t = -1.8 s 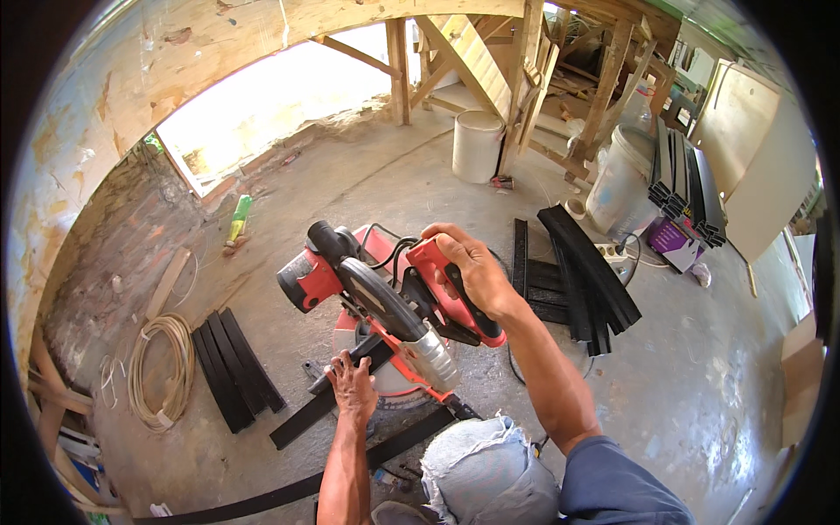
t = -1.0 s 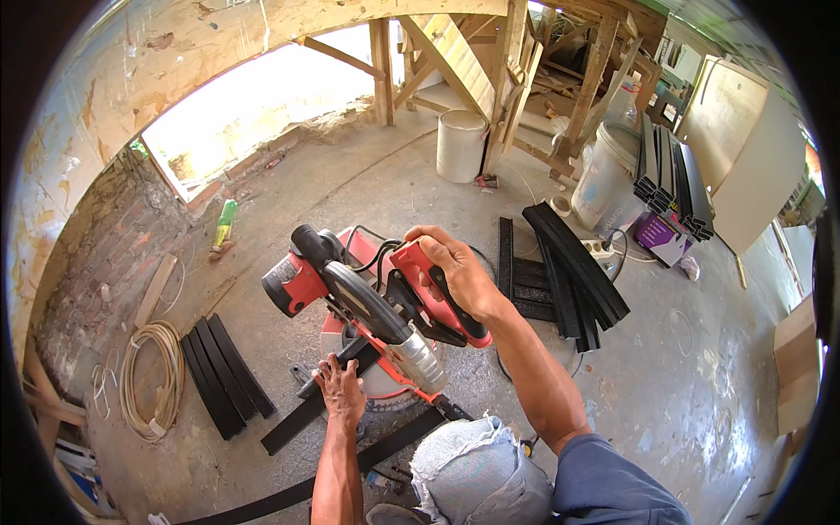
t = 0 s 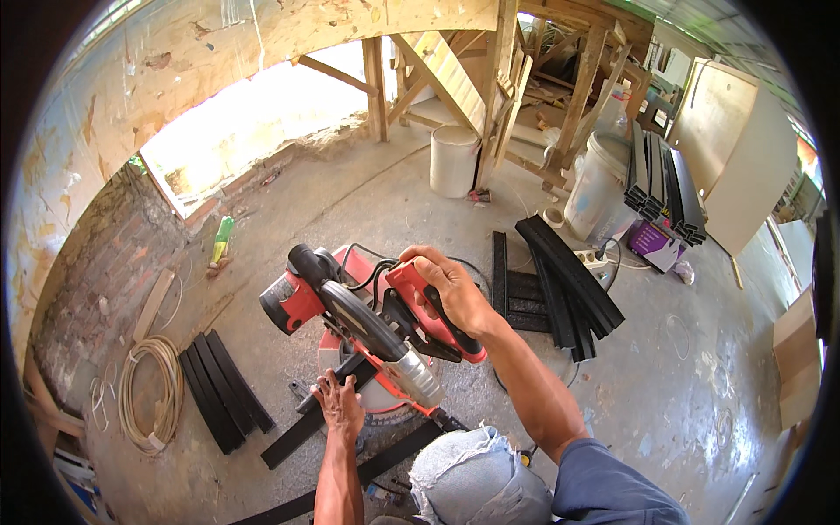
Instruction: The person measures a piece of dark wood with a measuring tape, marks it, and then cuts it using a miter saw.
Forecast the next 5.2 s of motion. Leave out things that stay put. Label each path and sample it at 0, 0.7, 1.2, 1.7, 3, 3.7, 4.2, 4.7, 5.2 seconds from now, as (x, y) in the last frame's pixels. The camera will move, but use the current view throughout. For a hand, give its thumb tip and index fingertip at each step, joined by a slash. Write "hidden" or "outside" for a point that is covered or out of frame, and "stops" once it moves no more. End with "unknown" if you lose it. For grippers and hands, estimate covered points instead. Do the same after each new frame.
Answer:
red and black miter saw: (362, 322) (363, 322) (365, 325) (366, 328) (367, 335) (373, 338) (345, 309) (335, 276) (336, 272)
left hand: (357, 400)/(351, 379) (356, 401)/(350, 379) (355, 401)/(349, 380) (354, 402)/(348, 380) (351, 402)/(345, 381) (352, 401)/(347, 380) (351, 402)/(345, 379) (350, 401)/(343, 378) (269, 439)/(273, 457)
right hand: (418, 257)/(403, 265) (420, 262)/(404, 268) (424, 271)/(408, 275) (432, 281)/(415, 281) (438, 300)/(420, 295) (454, 315)/(436, 308) (382, 230)/(374, 233) (342, 201)/(340, 209) (355, 189)/(356, 202)

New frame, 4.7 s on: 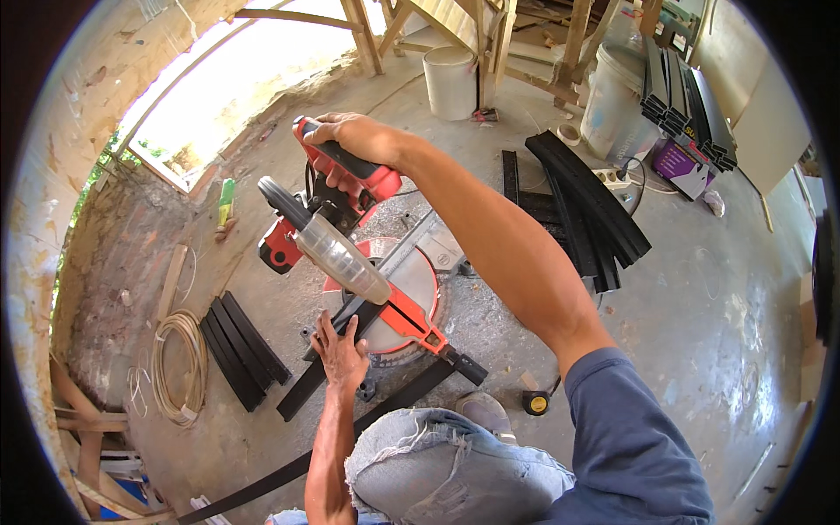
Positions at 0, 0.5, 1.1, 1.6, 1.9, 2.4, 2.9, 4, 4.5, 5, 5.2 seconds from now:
short black hollow bar: (324, 362) (337, 352) (212, 399) (154, 446) (151, 432) (176, 382) (207, 380) (205, 382) (214, 404) (223, 415) (226, 412)
black and yellow tape measure: (535, 403) (535, 403) (535, 403) (478, 416) (402, 427) (133, 396) (231, 367) (258, 388) (253, 356) (261, 342) (266, 338)
left hand: (362, 343)/(353, 320) (289, 390)/(296, 408) (153, 405)/(156, 403) (127, 444)/(133, 437) (127, 429)/(121, 412) (178, 356)/(191, 352) (219, 355)/(213, 356) (149, 386)/(187, 354) (125, 437)/(139, 413) (126, 452)/(136, 433) (126, 451)/(136, 432)
right hand: (309, 140)/(313, 148) (320, 124)/(329, 138) (547, 357)/(547, 350) (550, 401)/(551, 383) (580, 353)/(580, 338) (280, 370)/(236, 279) (298, 386)/(276, 321) (315, 384)/(301, 355) (324, 368)/(289, 328) (320, 365)/(281, 327) (320, 367)/(282, 326)

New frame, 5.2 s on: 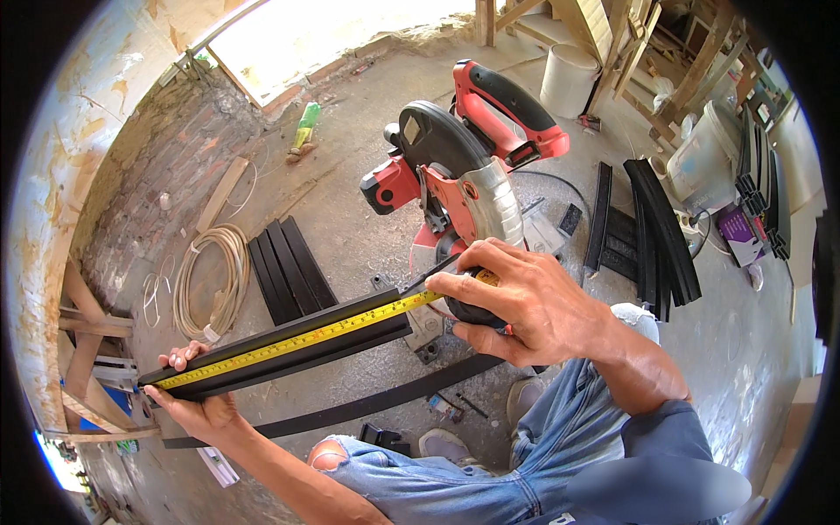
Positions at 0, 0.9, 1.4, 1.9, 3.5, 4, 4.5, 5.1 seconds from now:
red and black miter saw: (450, 157) (450, 157) (450, 157) (450, 157) (450, 157) (458, 179) (488, 233) (489, 224)
short black hollow bar: (282, 352) (279, 348) (285, 348) (347, 336) (392, 318) (391, 319) (401, 317) (401, 316)
black and yellow tape measure: (475, 297) (481, 293) (495, 284) (641, 289) (598, 370) (598, 370) hidden hidden
left hand: (144, 381)/(164, 361) (145, 379)/(164, 354) (140, 378)/(167, 349) (334, 290)/(348, 300) (446, 299)/(451, 272) (449, 294)/(454, 267) (456, 291)/(460, 270) (459, 290)/(462, 269)
right hand: (465, 331)/(439, 280) (465, 328)/(442, 279) (473, 313)/(452, 260) (633, 284)/(642, 267) (569, 150)/(570, 122) (496, 126)/(488, 99) (573, 247)/(590, 198) (575, 222)/(585, 192)

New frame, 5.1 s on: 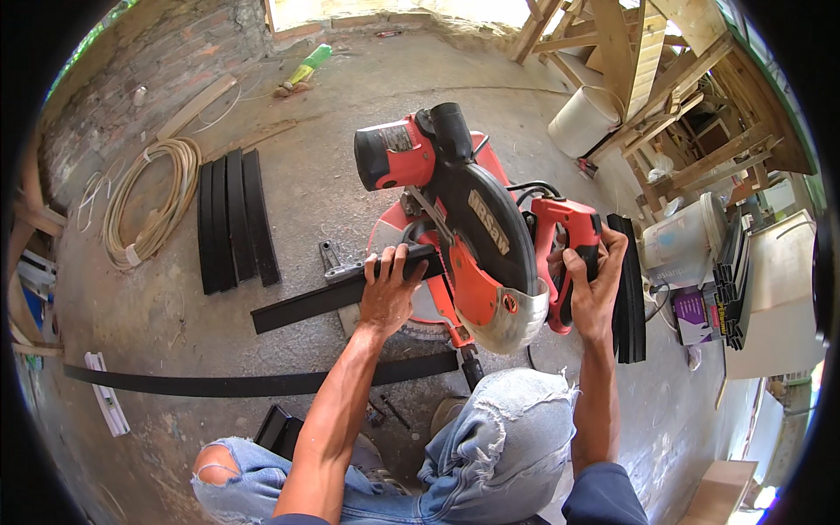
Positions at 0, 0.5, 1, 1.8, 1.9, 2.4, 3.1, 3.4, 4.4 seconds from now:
red and black miter saw: (483, 223) (484, 227) (484, 230) (483, 238) (482, 239) (483, 241) (484, 223) (482, 230) (484, 220)
left hand: (412, 285)/(424, 264) (406, 288)/(424, 264) (406, 287)/(423, 264) (408, 287)/(416, 265) (409, 288)/(415, 266) (407, 290)/(414, 268) (409, 289)/(409, 274) stops
right hand: (572, 251)/(591, 226) (569, 259)/(591, 234) (567, 259)/(588, 234) (565, 269)/(586, 241) (566, 271)/(587, 241) (568, 267)/(581, 239) (571, 248)/(579, 223) (570, 255)/(592, 214) (606, 206)/(573, 195)

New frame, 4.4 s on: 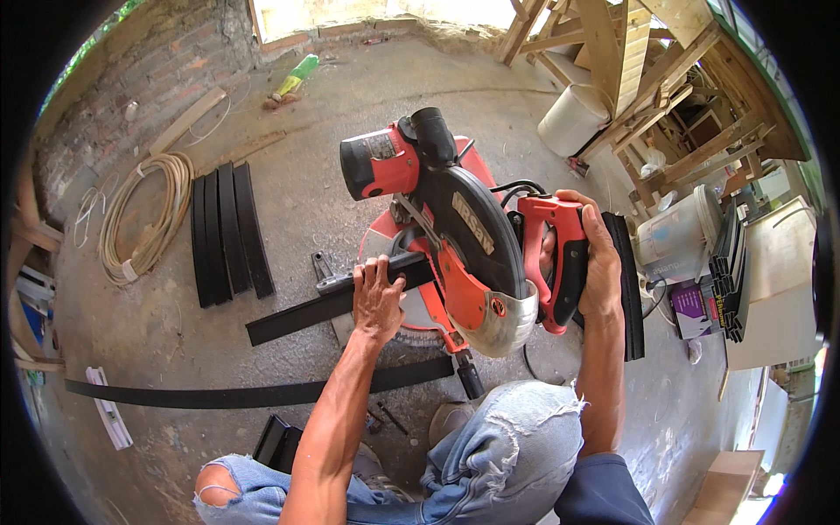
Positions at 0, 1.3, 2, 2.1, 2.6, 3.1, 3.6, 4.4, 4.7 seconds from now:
right hand: (594, 206)/(561, 197) (593, 213)/(559, 201) (591, 221)/(559, 208) (594, 223)/(561, 209) (590, 232)/(559, 218) (589, 212)/(556, 202) (591, 210)/(558, 200) (591, 222)/(558, 211) (589, 230)/(557, 217)

